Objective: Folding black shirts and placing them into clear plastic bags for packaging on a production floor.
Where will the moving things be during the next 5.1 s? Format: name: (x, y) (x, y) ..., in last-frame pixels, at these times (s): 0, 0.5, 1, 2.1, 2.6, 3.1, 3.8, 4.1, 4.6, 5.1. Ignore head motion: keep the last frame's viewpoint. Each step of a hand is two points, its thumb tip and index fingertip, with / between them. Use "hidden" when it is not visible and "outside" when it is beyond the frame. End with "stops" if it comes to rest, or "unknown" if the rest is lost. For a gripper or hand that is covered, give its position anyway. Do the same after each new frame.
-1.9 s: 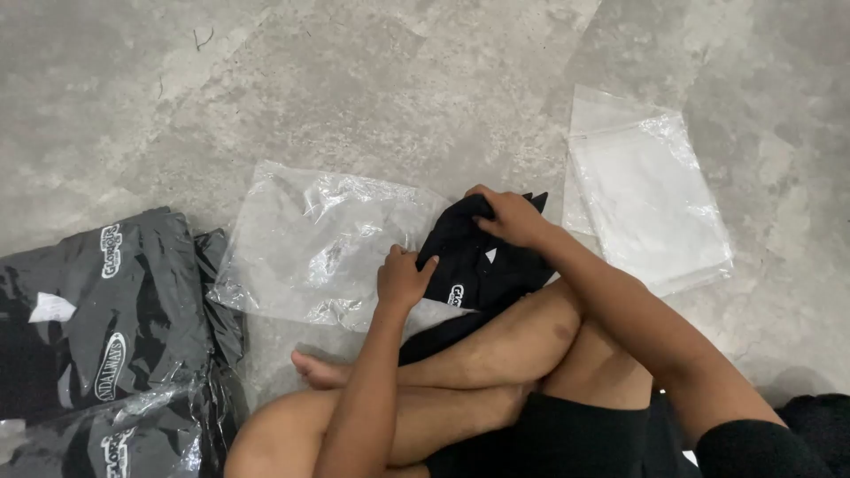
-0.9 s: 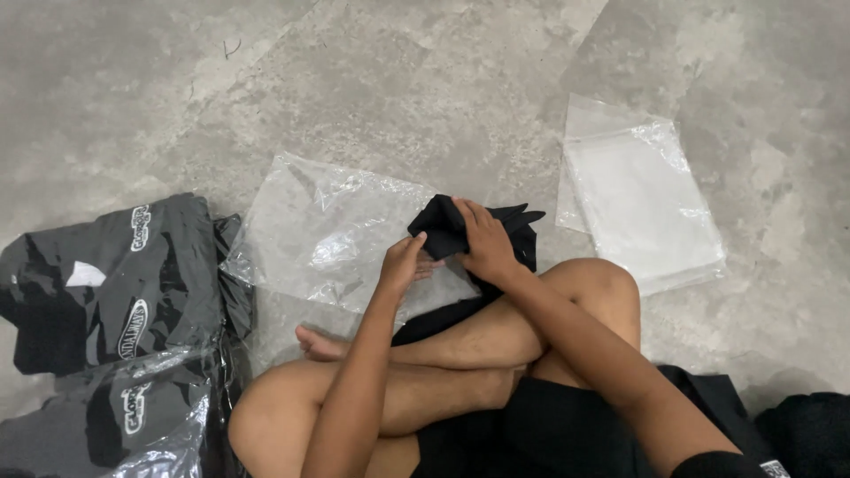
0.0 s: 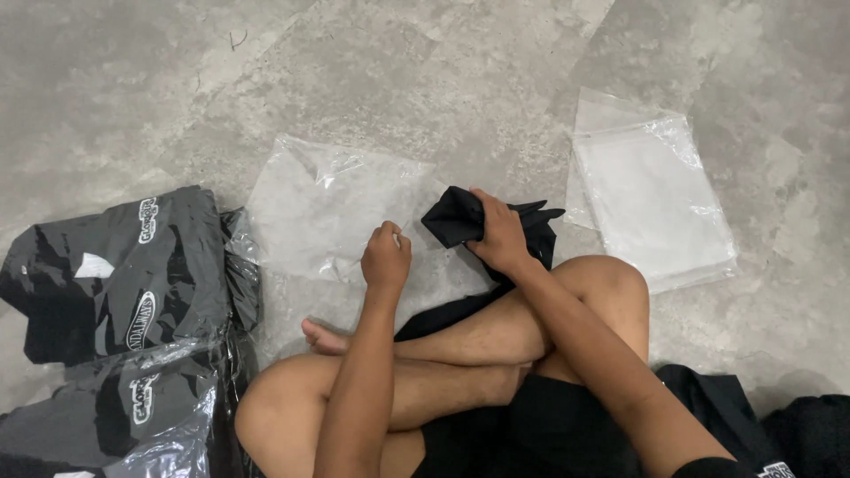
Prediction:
folded black shirt with white logos: (489, 234) (483, 229) (483, 224) (454, 221) (416, 220) (422, 225) (429, 217) (429, 213) (430, 205) (415, 204)
clear plastic bag: (345, 215) (394, 182) (410, 175) (393, 179) (398, 154) (397, 156) (404, 154) (399, 159) (400, 153) (389, 151)
left hand: (398, 239)/(399, 237) (443, 240)/(444, 236) (452, 242)/(454, 240) (416, 233)/(409, 244) (360, 226)/(355, 231) (370, 233)/(360, 230) (379, 217)/(369, 223) (392, 238)/(383, 242) (474, 271)/(458, 214) (456, 259)/(448, 232)
right hand: (470, 240)/(470, 188) (458, 235)/(459, 193) (453, 219)/(455, 186) (463, 219)/(479, 198) (455, 240)/(468, 240) (469, 208)/(479, 192) (464, 210)/(468, 206) (475, 202)/(479, 192) (468, 205)/(479, 203) (446, 224)/(447, 226)

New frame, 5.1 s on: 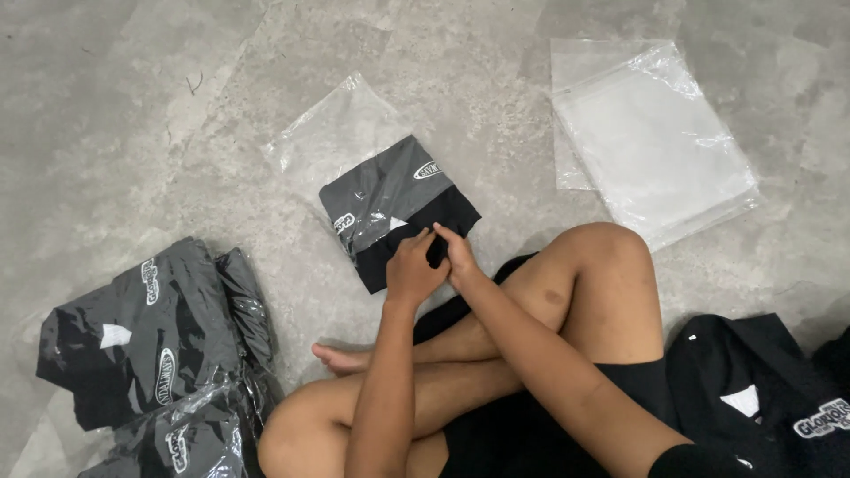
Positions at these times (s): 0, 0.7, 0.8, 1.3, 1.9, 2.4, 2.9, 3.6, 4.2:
folded black shirt with white logos: (397, 212) (355, 250) (353, 254) (383, 226) (405, 208) (409, 201) (388, 216) (371, 230) (404, 206)
clear plastic bag: (360, 165) (319, 211) (319, 217) (356, 189) (380, 170) (384, 172) (364, 184) (346, 205) (382, 180)
left hand: (448, 260)/(436, 234) (405, 224)/(370, 202) (411, 227)/(385, 210) (445, 242)/(428, 220) (361, 243)/(364, 245) (384, 247)/(390, 254) (430, 236)/(405, 203) (418, 228)/(407, 226) (366, 231)/(366, 239)
right hand: (433, 226)/(437, 224) (408, 260)/(401, 232) (410, 263)/(399, 235) (430, 229)/(437, 217) (439, 219)/(432, 222) (434, 224)/(430, 225) (416, 242)/(414, 236) (412, 253)/(409, 245) (432, 231)/(428, 225)

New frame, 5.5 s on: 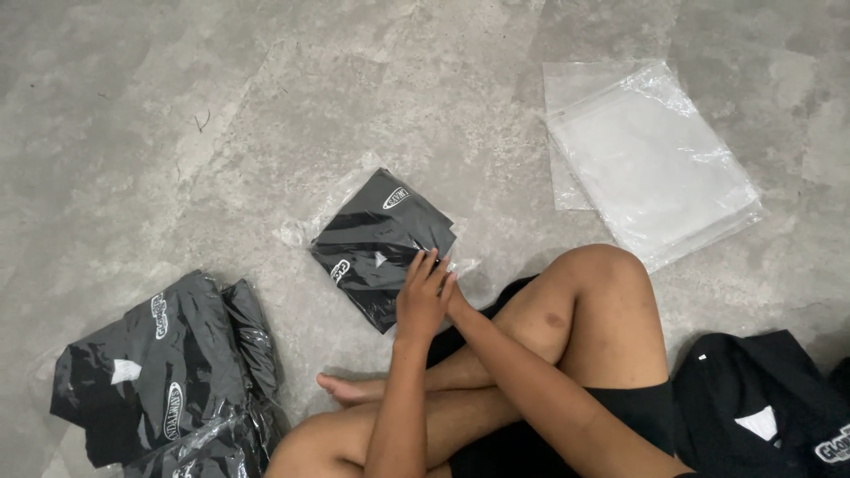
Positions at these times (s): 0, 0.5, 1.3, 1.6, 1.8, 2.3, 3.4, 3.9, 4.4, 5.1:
folded black shirt with white logos: (382, 248) (407, 232) (407, 237) (391, 242) (391, 244) (402, 232) (401, 227) (403, 229) (392, 219) (389, 217)
clear plastic bag: (373, 240) (400, 226) (404, 233) (391, 238) (391, 245) (403, 239) (403, 232) (407, 237) (395, 227) (391, 228)
left hand: (454, 277)/(448, 259) (374, 266)/(381, 274) (397, 266)/(359, 246) (447, 274)/(434, 263) (481, 292)/(484, 271) (375, 272)/(397, 277) (435, 294)/(410, 263) (376, 290)/(371, 299) (354, 283)/(355, 283) (414, 293)/(401, 273)
right hand: (426, 259)/(425, 254) (436, 253)/(427, 254) (420, 258)/(429, 248) (427, 248)/(434, 246) (432, 243)/(437, 247) (428, 245)/(425, 250) (503, 250)/(541, 242) (471, 235)/(475, 222) (460, 224)/(460, 217) (452, 243)/(464, 215)

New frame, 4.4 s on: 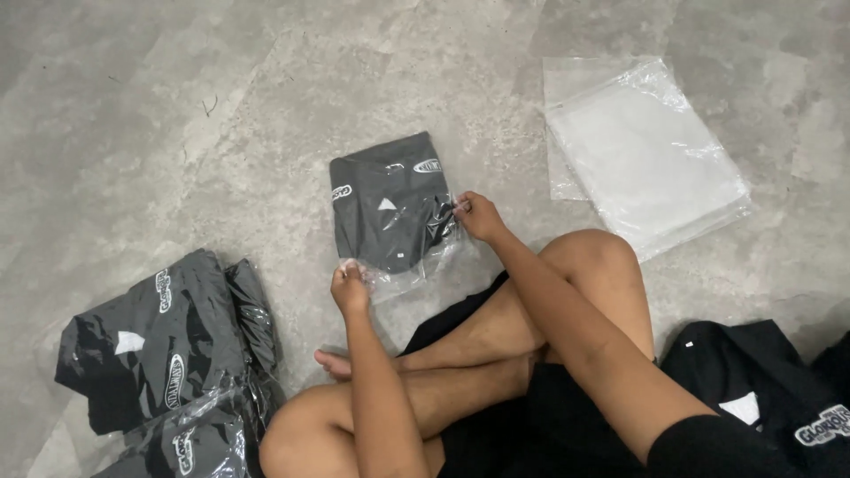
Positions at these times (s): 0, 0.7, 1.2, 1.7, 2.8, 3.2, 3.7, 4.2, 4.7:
folded black shirt with white logos: (392, 203) (389, 200) (386, 200) (515, 123) (389, 195) stops
clear plastic bag: (394, 211) (391, 210) (389, 205) (514, 127) (390, 201) stops
left hand: (353, 264)/(354, 264) (412, 274)/(399, 254) (416, 267)/(398, 249) (357, 255)/(356, 256) (394, 266)/(380, 245) (427, 270)/(426, 263) (443, 288)/(428, 263) (421, 270)/(422, 265) (420, 271)/(417, 270)
right hand: (459, 210)/(458, 203) (450, 227)/(463, 202) (439, 213)/(441, 205) (492, 157)/(487, 145) (435, 247)/(426, 233) (448, 262)/(442, 258) (448, 277)/(444, 269) (442, 253)/(441, 253) (451, 256)/(446, 257)

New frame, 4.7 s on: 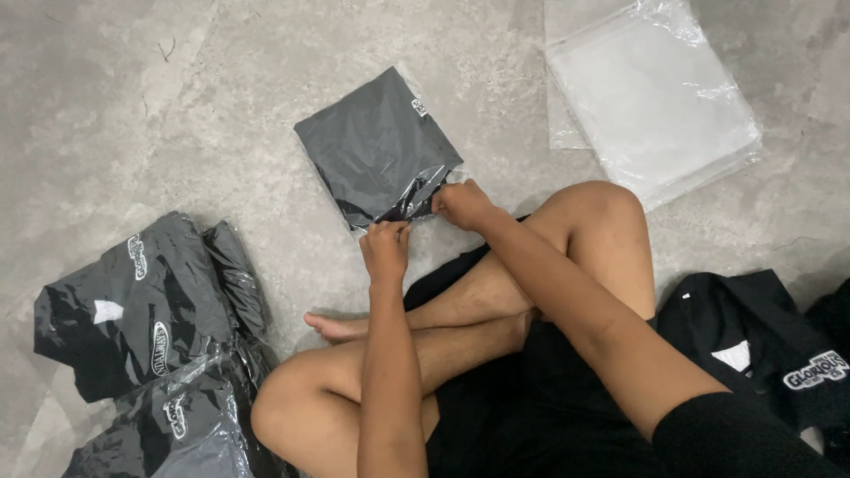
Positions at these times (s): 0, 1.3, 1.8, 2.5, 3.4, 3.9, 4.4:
left hand: (409, 228)/(406, 227) (349, 254)/(353, 250) (344, 256)/(338, 257) (339, 257)/(340, 255) (338, 251)/(344, 249) (337, 245)/(341, 241) (356, 225)/(349, 220)
right hand: (441, 212)/(436, 213) (460, 202)/(461, 202) (454, 197)/(459, 198) (458, 192)/(462, 193) (458, 182)/(464, 185) (459, 188)/(464, 185) (453, 175)/(453, 166)

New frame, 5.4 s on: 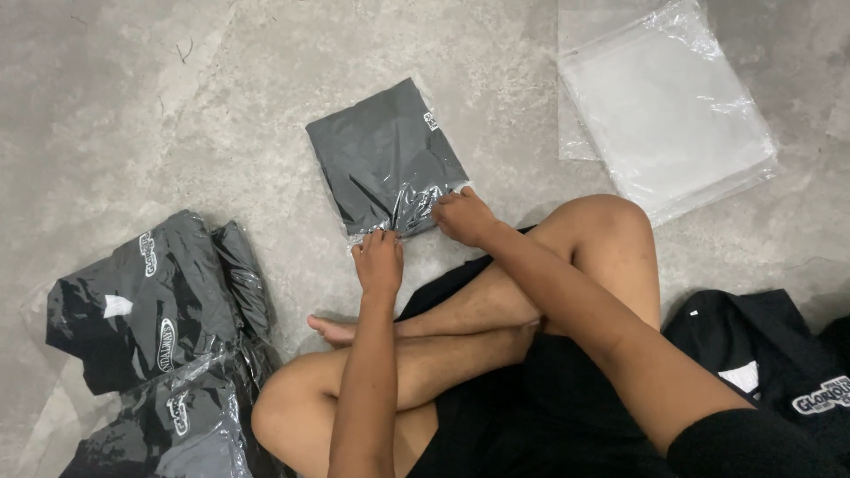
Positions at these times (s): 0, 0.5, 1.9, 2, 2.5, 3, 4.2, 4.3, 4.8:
left hand: (399, 244)/(396, 239) (398, 235)/(397, 233) (359, 244)/(362, 245) (361, 246)/(364, 245) (376, 238)/(374, 233) (423, 245)/(418, 223) (370, 243)/(369, 241) (369, 242)/(369, 242) (362, 242)/(361, 245)
right hand: (439, 221)/(440, 221) (435, 219)/(436, 218) (440, 211)/(443, 207) (440, 210)/(445, 207) (442, 210)/(449, 205) (431, 206)/(438, 196) (464, 212)/(459, 200) (470, 210)/(465, 197) (466, 245)/(457, 187)

